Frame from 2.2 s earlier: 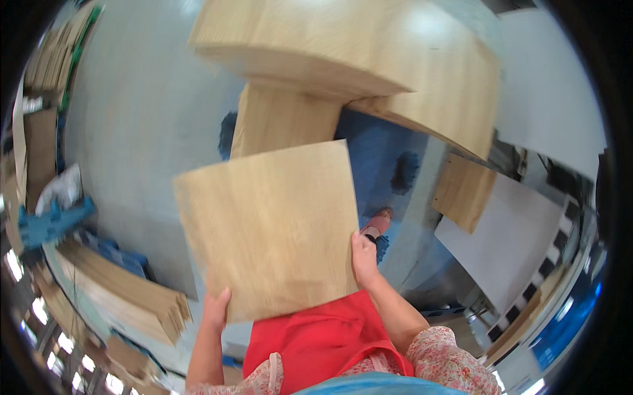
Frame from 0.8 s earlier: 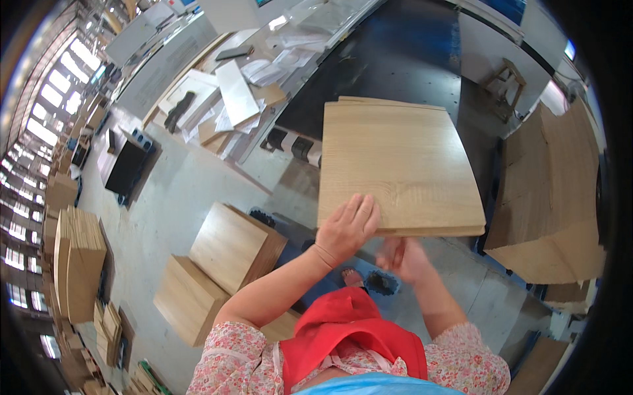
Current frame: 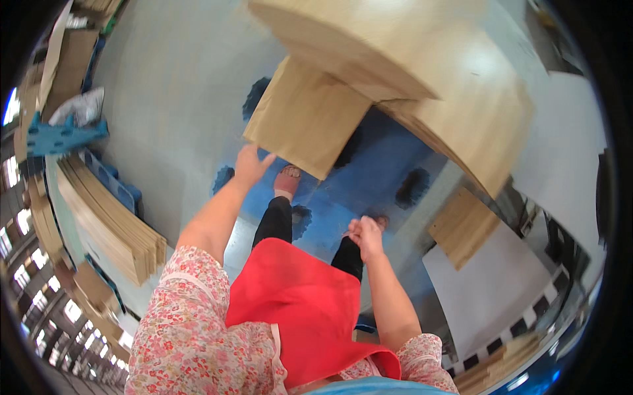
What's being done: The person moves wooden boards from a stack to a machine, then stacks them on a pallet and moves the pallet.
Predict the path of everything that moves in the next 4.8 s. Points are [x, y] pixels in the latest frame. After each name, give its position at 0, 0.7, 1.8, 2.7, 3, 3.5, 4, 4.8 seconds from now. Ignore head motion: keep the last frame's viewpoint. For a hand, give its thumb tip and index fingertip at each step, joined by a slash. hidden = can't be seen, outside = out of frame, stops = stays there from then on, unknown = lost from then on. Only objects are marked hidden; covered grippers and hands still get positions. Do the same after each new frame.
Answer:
light wooden board bundle: [307, 117] [312, 130] [409, 222] outside [490, 386] stops
grooved wooden board bundle: hidden hidden hidden [314, 118] [314, 118] [314, 118] [306, 118] [310, 132]
left hand: [276, 157]/[263, 145] [278, 148]/[261, 143] [201, 291]/[184, 221] outside outside [300, 205]/[287, 187] [270, 128]/[261, 121] [270, 132]/[256, 133]
right hand: [364, 219]/[360, 219] [351, 153]/[353, 159] [422, 320]/[420, 302] outside [424, 357]/[414, 355] [377, 267]/[367, 266] [354, 161]/[354, 167] [351, 145]/[349, 152]

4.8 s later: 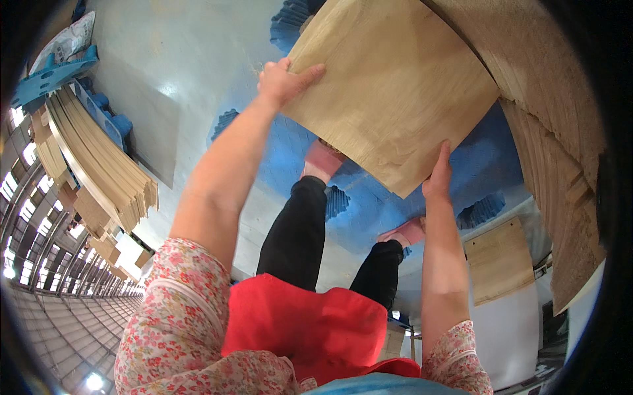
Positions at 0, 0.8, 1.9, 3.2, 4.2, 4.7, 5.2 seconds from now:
grooved wooden board bundle: [391, 94] [340, 302] hidden outside outside outside hidden
left hand: [322, 75]/[294, 67] [230, 324]/[223, 289] unknown
right hand: [448, 142]/[434, 142] [430, 343]/[423, 327] unknown

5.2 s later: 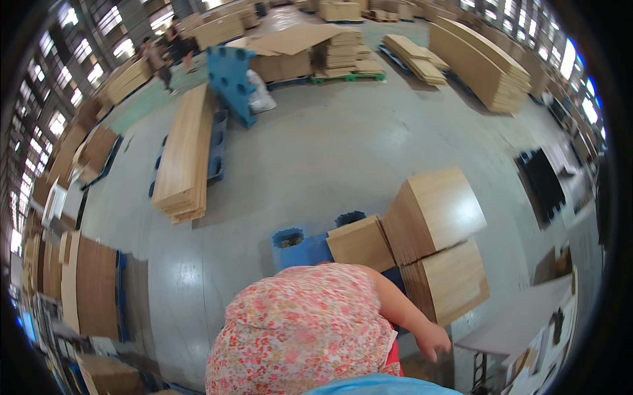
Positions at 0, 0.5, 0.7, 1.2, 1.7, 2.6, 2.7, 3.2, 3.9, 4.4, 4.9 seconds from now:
left hand: [426, 362]/[441, 353] [309, 274]/[303, 274] [301, 276]/[294, 277] [285, 254]/[274, 249] [258, 222]/[244, 223] [215, 192]/[198, 191] [213, 192]/[196, 191] [209, 197]/[192, 198] [212, 205]/[196, 206] [215, 217]/[200, 216] [221, 222]/[206, 221]
right hand: [434, 370]/[443, 368] [397, 299]/[402, 290] [381, 285]/[385, 275] [376, 287]/[378, 282] [373, 280]/[377, 277] [380, 279]/[381, 274] [380, 279]/[380, 275] [376, 281]/[378, 277] [373, 281]/[375, 278] stops

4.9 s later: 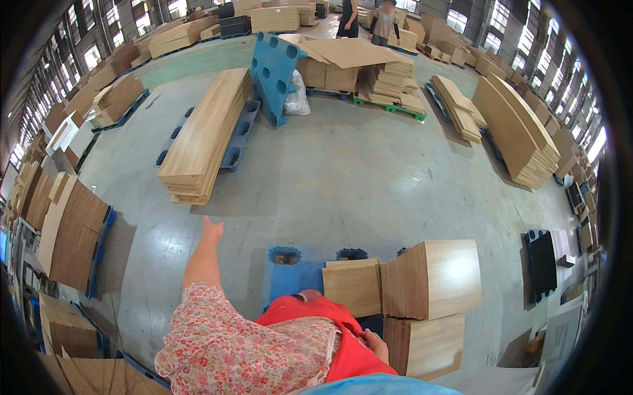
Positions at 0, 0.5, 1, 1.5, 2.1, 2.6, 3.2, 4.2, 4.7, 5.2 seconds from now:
left hand: [216, 224]/[201, 218] [221, 225]/[204, 219] [223, 233]/[207, 228] [247, 265]/[241, 260] [273, 290]/[269, 285] [280, 295]/[276, 291] [282, 293]/[278, 289] [296, 301]/[292, 301] [296, 296]/[292, 297] [300, 298]/[296, 299]
right hand: [359, 338]/[361, 334] [360, 337]/[362, 334] [361, 336]/[365, 333] [360, 334]/[364, 331] [356, 332]/[359, 329] [358, 332]/[360, 329] [359, 330]/[359, 328] [358, 329]/[360, 324] [358, 327]/[357, 320] [355, 326]/[359, 316]

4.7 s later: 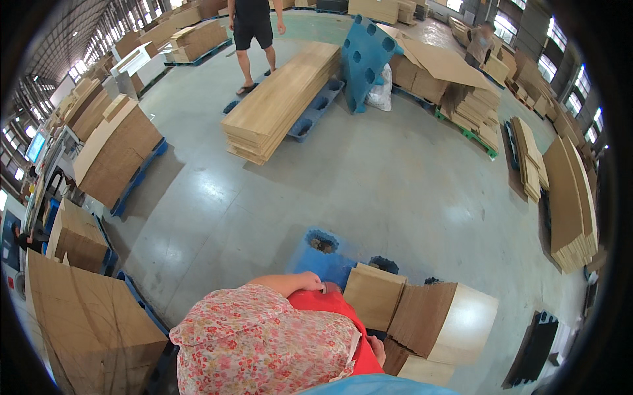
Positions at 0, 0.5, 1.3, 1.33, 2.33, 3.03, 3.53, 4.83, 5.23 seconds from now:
left hand: [323, 289]/[318, 288] [326, 292]/[320, 291] [323, 294]/[318, 293] [323, 294]/[318, 293] [348, 276]/[343, 275] [365, 393]/[365, 390] outside outside outside
right hand: [367, 344]/[370, 337] [365, 341]/[373, 334] [366, 340]/[376, 330] [366, 340]/[375, 331] [359, 341]/[365, 341] outside outside outside outside

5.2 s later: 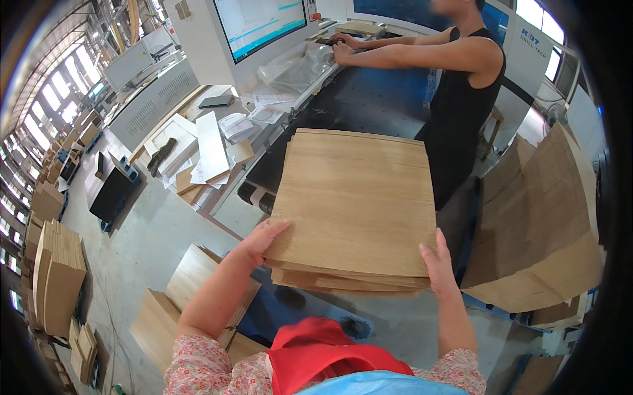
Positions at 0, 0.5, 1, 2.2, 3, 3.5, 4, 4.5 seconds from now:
grooved wooden board bundle: [354, 202] [330, 219] [313, 232] [313, 227] [302, 230] [303, 230] [240, 250] [168, 313]
left hand: [289, 221]/[293, 223] [261, 251]/[269, 248] [241, 243]/[260, 251] [259, 214]/[275, 219] [247, 234]/[265, 234] [249, 236]/[265, 237] [192, 278]/[205, 269] [168, 348]/[173, 340]
right hand: [422, 246]/[432, 228] [397, 261]/[417, 236] [395, 247]/[407, 229] [393, 227]/[396, 215] [387, 215]/[382, 208] [387, 211]/[385, 203] [329, 199]/[328, 184] [185, 257]/[185, 249]

